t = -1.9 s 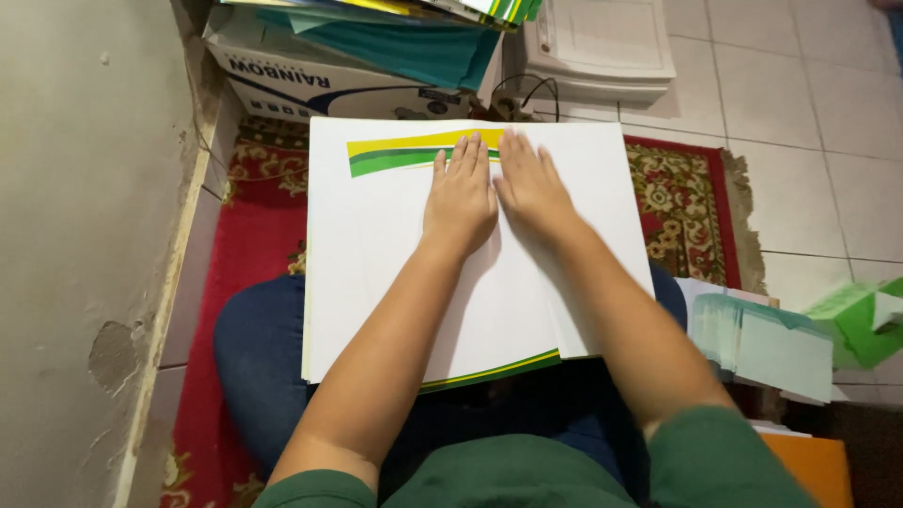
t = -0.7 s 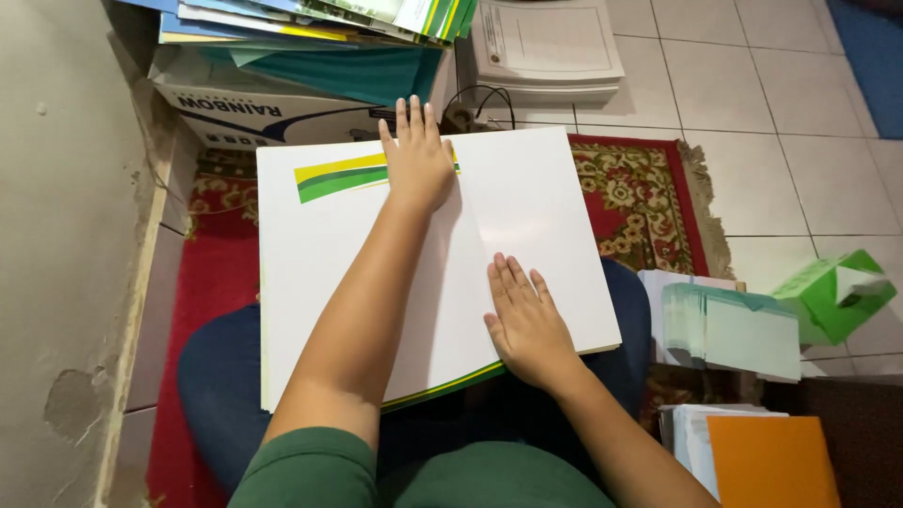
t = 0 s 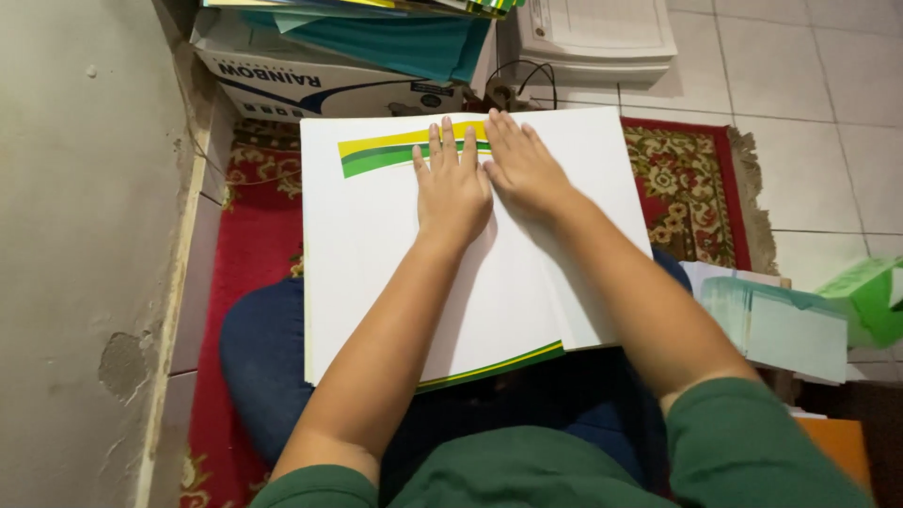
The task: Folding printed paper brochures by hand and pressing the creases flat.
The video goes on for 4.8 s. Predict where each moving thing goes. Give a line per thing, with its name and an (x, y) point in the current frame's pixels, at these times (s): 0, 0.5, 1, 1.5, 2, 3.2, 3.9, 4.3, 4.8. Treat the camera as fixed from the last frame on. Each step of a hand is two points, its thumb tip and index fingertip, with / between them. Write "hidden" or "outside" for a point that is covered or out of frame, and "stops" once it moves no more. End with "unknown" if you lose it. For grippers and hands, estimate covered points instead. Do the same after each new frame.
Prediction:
left hand: (479, 167)/(470, 131) (471, 165)/(467, 128) (471, 166)/(467, 132) (476, 170)/(470, 133) (506, 199)/(516, 165) (485, 187)/(483, 148) (520, 197)/(520, 161) (522, 125)/(505, 89) (504, 198)/(502, 160)
right hand: (484, 165)/(487, 122) (518, 292)/(521, 242) (491, 211)/(497, 163) (486, 178)/(495, 132) (517, 291)/(530, 242) (489, 167)/(496, 126) (519, 304)/(528, 256) (520, 305)/(530, 257) (515, 289)/(526, 243)

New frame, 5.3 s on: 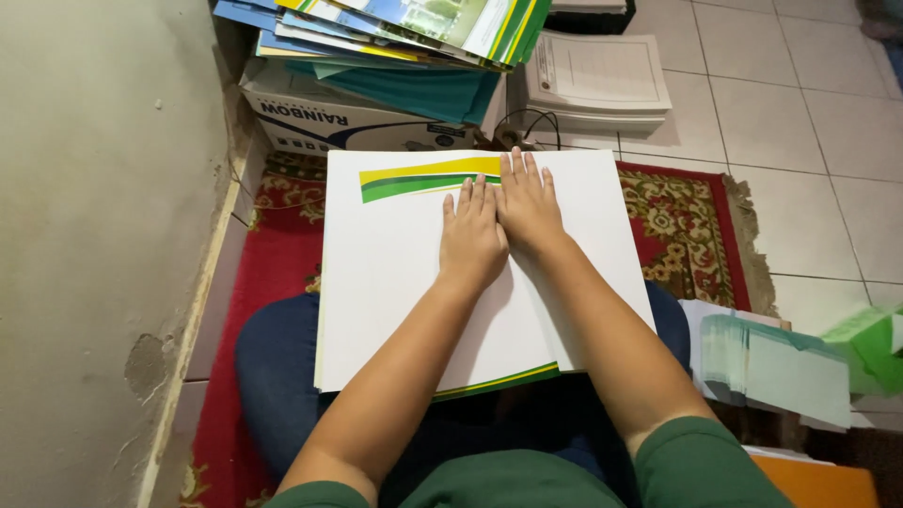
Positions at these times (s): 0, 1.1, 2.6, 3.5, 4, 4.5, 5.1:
left hand: (493, 226)/(490, 187) (522, 156)/(503, 126) (508, 216)/(506, 185) (492, 228)/(485, 193) (505, 179)/(501, 152) (492, 204)/(491, 171) (485, 209)/(485, 177)
right hand: (496, 192)/(504, 158) (519, 321)/(527, 276) (503, 264)/(513, 226) (499, 222)/(507, 188) (516, 271)/(521, 231) (504, 268)/(513, 228) (489, 186)/(499, 150)

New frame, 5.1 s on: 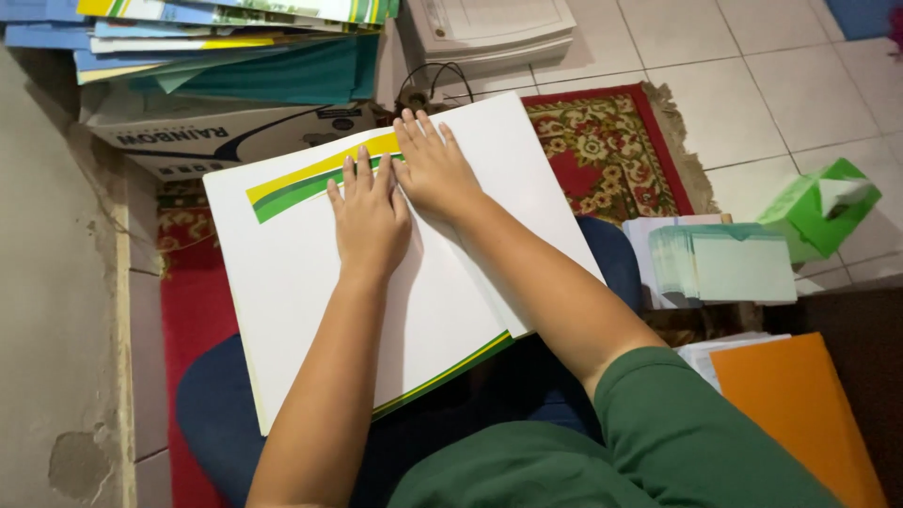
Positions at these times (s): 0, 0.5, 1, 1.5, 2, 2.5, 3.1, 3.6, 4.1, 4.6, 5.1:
white brochure with green and yellow bands: (372, 275) (367, 271) (378, 265) (360, 280) (412, 180) outside outside stops
white brochure with green and yellow bands: hidden hidden hidden hidden (405, 241) (405, 241) (405, 241) (405, 241) (419, 244) (418, 248) (431, 244)
left hand: (396, 193)/(388, 157) (414, 198)/(409, 163) (439, 162)/(414, 125) (424, 222)/(412, 183) (304, 144)/(317, 133) (307, 154)/(331, 156) (330, 164)/(347, 129) (429, 188)/(455, 170) (428, 225)/(424, 194) (412, 221)/(412, 194) (401, 228)/(400, 198)
right hand: (398, 165)/(398, 123) (435, 265)/(435, 218) (450, 280)/(455, 235) (466, 296)/(474, 241) (529, 217)/(526, 211) outside (326, 215)/(320, 142) (389, 292)/(394, 205) (545, 228)/(567, 195) (559, 218)/(575, 203) (575, 212)/(558, 178)

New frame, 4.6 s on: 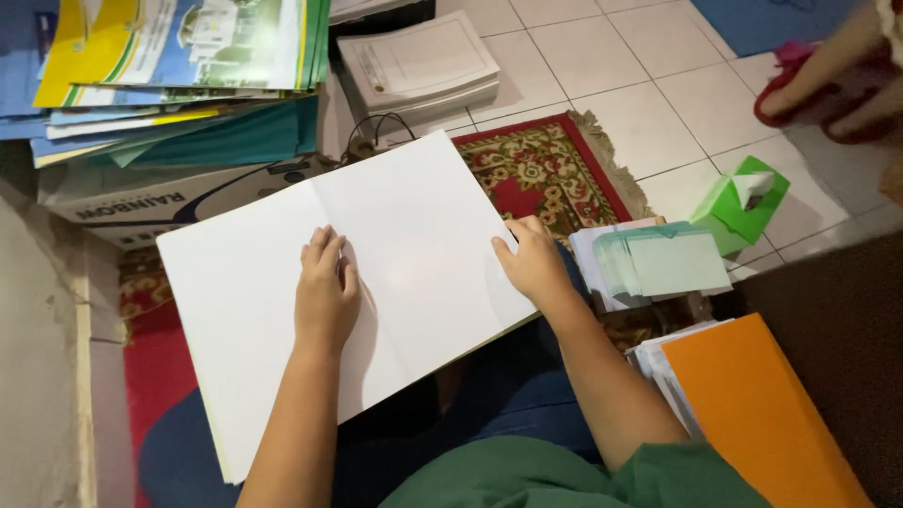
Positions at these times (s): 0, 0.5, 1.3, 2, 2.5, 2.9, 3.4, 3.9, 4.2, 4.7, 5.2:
white brochure with green and yellow bands: (360, 289) (365, 285) (273, 310) (305, 310) (332, 262) (339, 277) (282, 323) (284, 319) (287, 327) (289, 321) (292, 319)
unfolded white brochure sheet: hidden hidden (425, 248) (425, 248) (425, 248) (433, 207) (421, 238) (425, 233) (423, 237) (426, 236) (433, 233)
left hand: (346, 264)/(344, 239) (338, 272)/(334, 243) (154, 310)/(176, 283) (222, 328)/(226, 328) (250, 264)/(285, 256) (282, 277)/(296, 268) (222, 329)/(180, 313) (348, 251)/(329, 218) (348, 258)/(331, 221) (346, 257)/(330, 220) (339, 247)/(312, 218)
right hand: (491, 242)/(506, 225) (483, 237)/(465, 208) (380, 339)/(368, 295) (388, 320)/(379, 277) (479, 227)/(447, 213) (383, 483)/(368, 445) (361, 320)/(356, 271) (365, 322)/(349, 280) (372, 321)/(344, 286) (379, 313)/(350, 285) (355, 299)/(349, 263)

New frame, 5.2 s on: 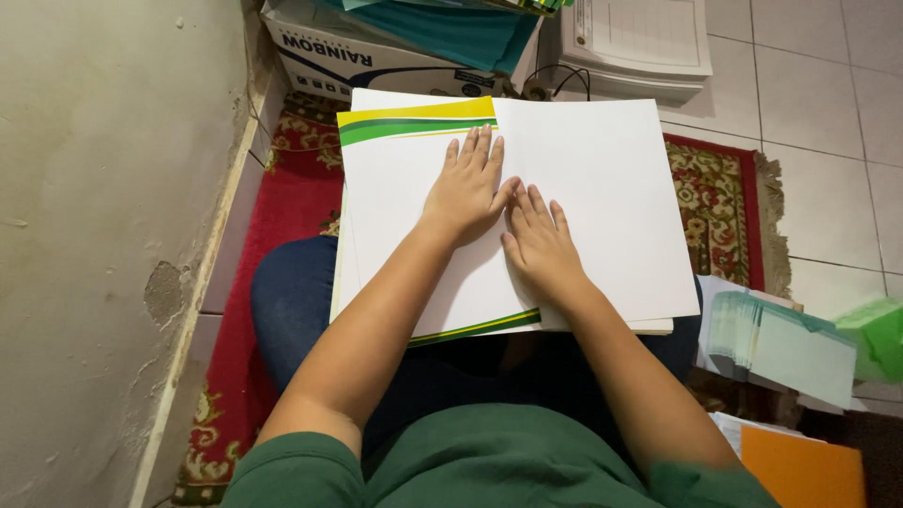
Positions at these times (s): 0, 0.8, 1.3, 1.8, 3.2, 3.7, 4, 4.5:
left hand: (518, 180)/(500, 141) (494, 161)/(477, 132) (500, 158)/(478, 133) (496, 157)/(475, 131) (486, 160)/(476, 130) (478, 169)/(477, 131) (475, 166)/(467, 124) (503, 179)/(511, 145)
right hand: (503, 235)/(509, 200) (490, 187)/(494, 145) (497, 229)/(503, 183) (479, 147)/(481, 103) (493, 200)/(497, 156) (492, 194)/(495, 153) (471, 129)/(482, 95) (509, 267)/(520, 219)

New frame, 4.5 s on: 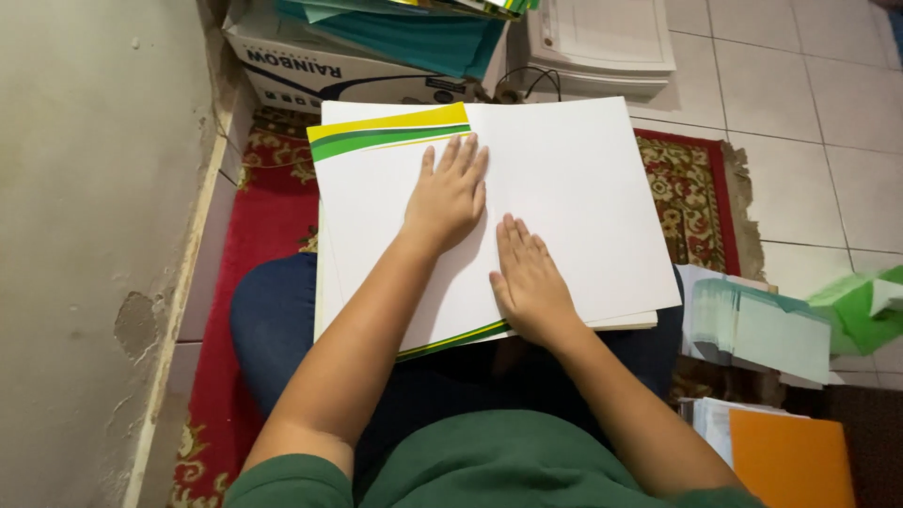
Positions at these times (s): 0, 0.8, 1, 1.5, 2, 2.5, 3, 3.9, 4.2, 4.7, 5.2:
left hand: (480, 187)/(485, 153) (452, 159)/(442, 122) (448, 161)/(440, 124) (448, 165)/(438, 126) (437, 163)/(436, 125) (443, 165)/(434, 129) (452, 165)/(439, 128) (488, 173)/(474, 136) (492, 191)/(478, 153) (481, 115)/(458, 85) (468, 165)/(467, 131)
right hand: (492, 275)/(499, 226) (486, 269)/(490, 223) (475, 225)/(478, 182) (460, 167)/(459, 126) (485, 282)/(495, 233) (453, 151)/(453, 113) (484, 259)/(488, 212) (500, 273)/(507, 227) (499, 271)/(507, 227) (497, 270)/(505, 226) (488, 260)/(493, 215)

